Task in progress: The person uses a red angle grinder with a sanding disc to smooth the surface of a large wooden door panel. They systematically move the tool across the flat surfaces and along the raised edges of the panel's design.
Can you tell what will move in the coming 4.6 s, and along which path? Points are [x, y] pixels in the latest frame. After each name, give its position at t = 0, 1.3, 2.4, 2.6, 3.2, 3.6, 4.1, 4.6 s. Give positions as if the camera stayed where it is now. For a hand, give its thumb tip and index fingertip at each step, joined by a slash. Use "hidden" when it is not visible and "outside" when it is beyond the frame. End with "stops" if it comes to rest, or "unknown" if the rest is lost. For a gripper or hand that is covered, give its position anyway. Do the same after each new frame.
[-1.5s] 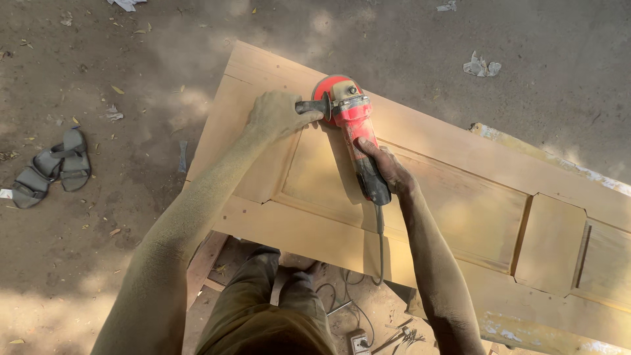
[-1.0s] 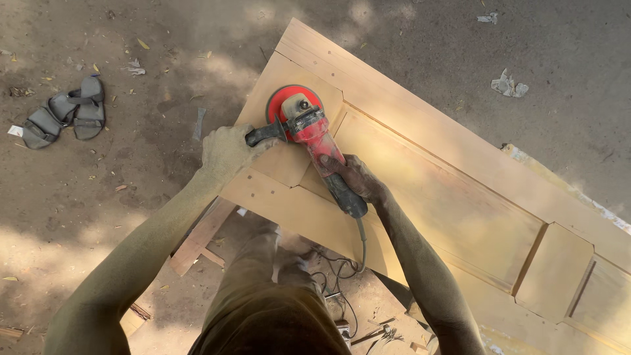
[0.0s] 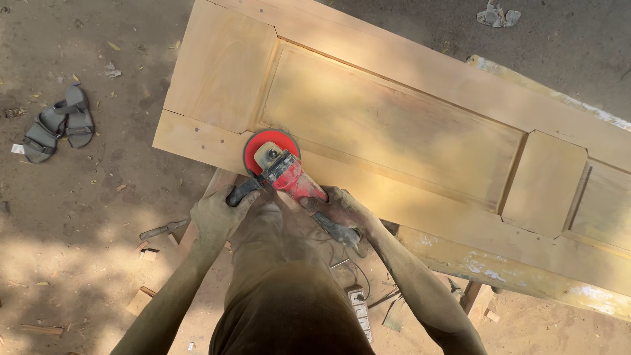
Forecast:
red corded angle grinder: [289, 178] [468, 258] [261, 118] [279, 82] [287, 30] [246, 14] [201, 125] [261, 188]
left hand: [258, 195]/[235, 199] [440, 244]/[421, 224] [219, 135]/[200, 136] [239, 97]/[223, 97] [246, 41]/[230, 38] [208, 30]/[188, 37] [165, 148]/[145, 145] [218, 205]/[199, 199]
right hand: [303, 202]/[309, 200] [466, 275]/[449, 283] [273, 141]/[291, 152] [295, 104]/[307, 126] [301, 49]/[309, 77] [263, 33]/[280, 65] [216, 145]/[236, 155] [273, 215]/[278, 211]

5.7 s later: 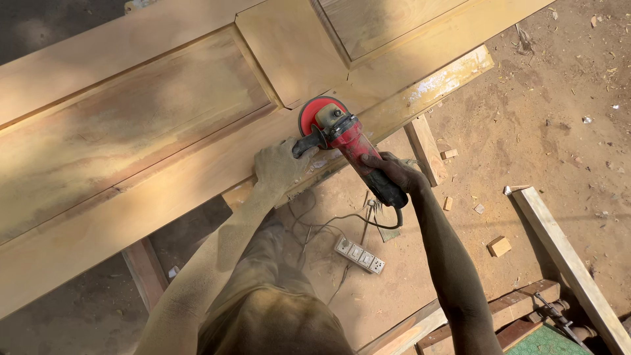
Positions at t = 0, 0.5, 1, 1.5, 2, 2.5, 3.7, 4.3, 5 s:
red corded angle grinder: [351, 140] [402, 146] [361, 165] [329, 181] [408, 141] [474, 100] [335, 121] [280, 45] [308, 77]
left hand: [315, 151]/[296, 152] [368, 149]/[349, 142] [323, 171]/[305, 167] [306, 189]/[291, 183] [379, 145]/[364, 141] [448, 97]/[431, 95] [300, 134]/[283, 129] [242, 47]/[224, 45] [274, 81]/[256, 73]
right hand: [363, 157]/[366, 171] [412, 161]/[406, 179] [370, 184]/[366, 191] [352, 193]/[349, 195] [430, 152]/[421, 161] [481, 117]/[471, 143] [347, 136]/[351, 153] [290, 60]/[296, 88] [319, 93]/[323, 115]

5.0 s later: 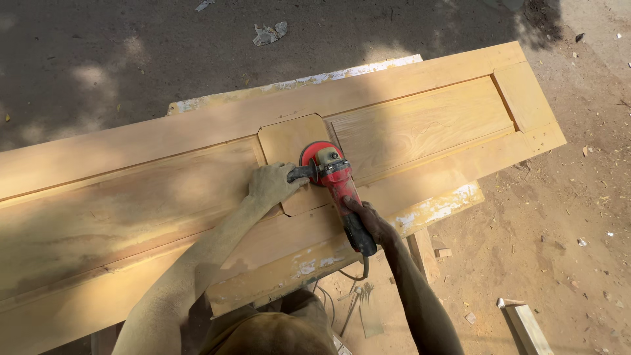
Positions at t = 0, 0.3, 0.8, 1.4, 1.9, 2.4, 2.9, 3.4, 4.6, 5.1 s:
red corded angle grinder: [338, 182] [375, 231] [370, 197] [279, 121] [333, 123] [444, 106] [464, 89] [363, 92] [268, 115] [390, 94]
left hand: [307, 184]/[292, 172] [344, 230]/[332, 209] [341, 197]/[325, 186] [247, 126]/[231, 123] [305, 131]/[287, 131] [420, 106]/[404, 97] [441, 89]/[421, 84] [337, 101]/[318, 100] [241, 132]/[225, 136] [364, 100]/[346, 96]
right hand: [346, 198]/[346, 215] [382, 248]/[378, 265] [379, 215]/[376, 233] [291, 133]/[296, 154] [345, 134]/[350, 155] [453, 115]/[446, 133] [475, 98]/[463, 111] [375, 100]/[374, 118] [284, 122]/[299, 141] [402, 106]/[400, 125]

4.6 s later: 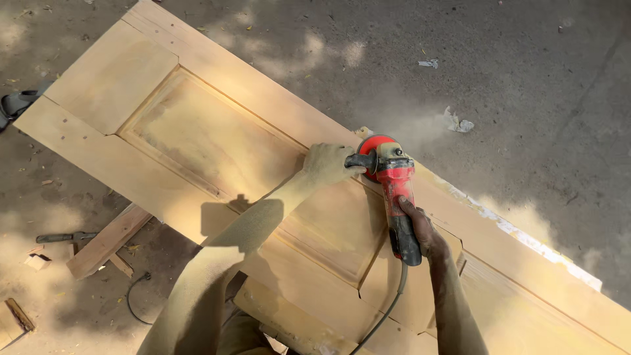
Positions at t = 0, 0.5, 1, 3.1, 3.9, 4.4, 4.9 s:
red corded angle grinder: [395, 180] [503, 259] [601, 330] [388, 306] outside outside outside
left hand: [363, 172]/[348, 161] [478, 243]/[465, 223] [586, 304]/[576, 284] [362, 324]/[338, 312] outside/[451, 353] outside outside
right hand: [402, 198]/[394, 219] [502, 278]/[482, 287] [601, 346]/[571, 338] [378, 317]/[383, 322] outside outside outside

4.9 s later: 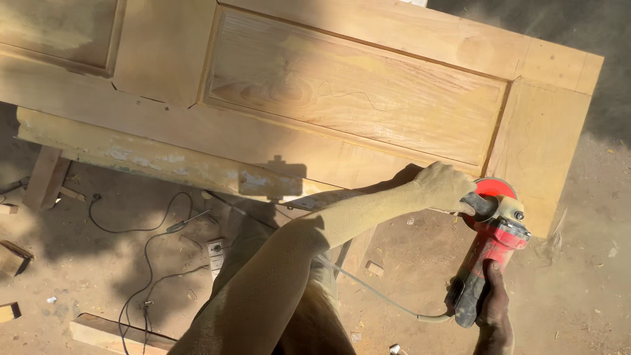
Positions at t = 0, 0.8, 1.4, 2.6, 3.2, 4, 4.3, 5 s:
red corded angle grinder: [501, 242] [187, 109] [239, 133] [518, 234] [245, 142] [401, 210] [490, 211] [555, 196]
left hand: [471, 219]/[458, 193] [145, 125]/[128, 114] [197, 149]/[179, 140] [486, 209]/[475, 185] [203, 154]/[187, 143] [359, 211]/[357, 199] [445, 195]/[450, 173] [532, 169]/[514, 151]
right hand: [495, 263]/[459, 275] [191, 132]/[217, 146] [245, 160]/[271, 168] [514, 256]/[477, 264] [249, 166]/[263, 174] [406, 238]/[402, 231] [484, 237]/[467, 244] [545, 216]/[516, 227]

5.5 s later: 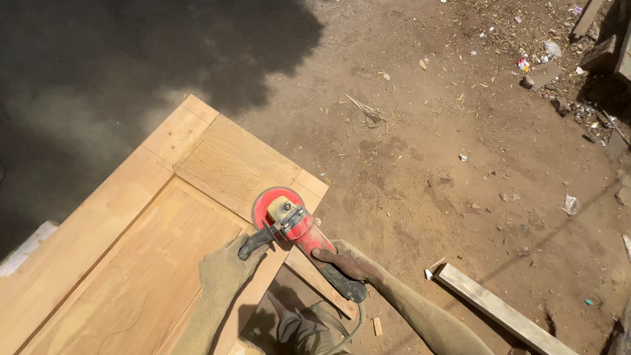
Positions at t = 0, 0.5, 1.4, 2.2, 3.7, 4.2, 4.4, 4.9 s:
red corded angle grinder: [302, 232] [328, 210] [221, 155] [99, 226] [323, 177] [344, 194] [307, 201] [240, 204]
left hand: [268, 249]/[247, 237] [294, 216]/[275, 212] [184, 166]/[165, 160] [58, 263]/[40, 266] [289, 174]/[271, 166] [332, 305]/[317, 295] [351, 335]/[343, 322] outside
right hand: [315, 251]/[317, 260] [340, 231]/[341, 248] [231, 171]/[242, 186] [119, 239]/[154, 244] [324, 202]/[328, 198] [343, 220]/[346, 220] [313, 222]/[313, 225] [256, 220]/[256, 227]

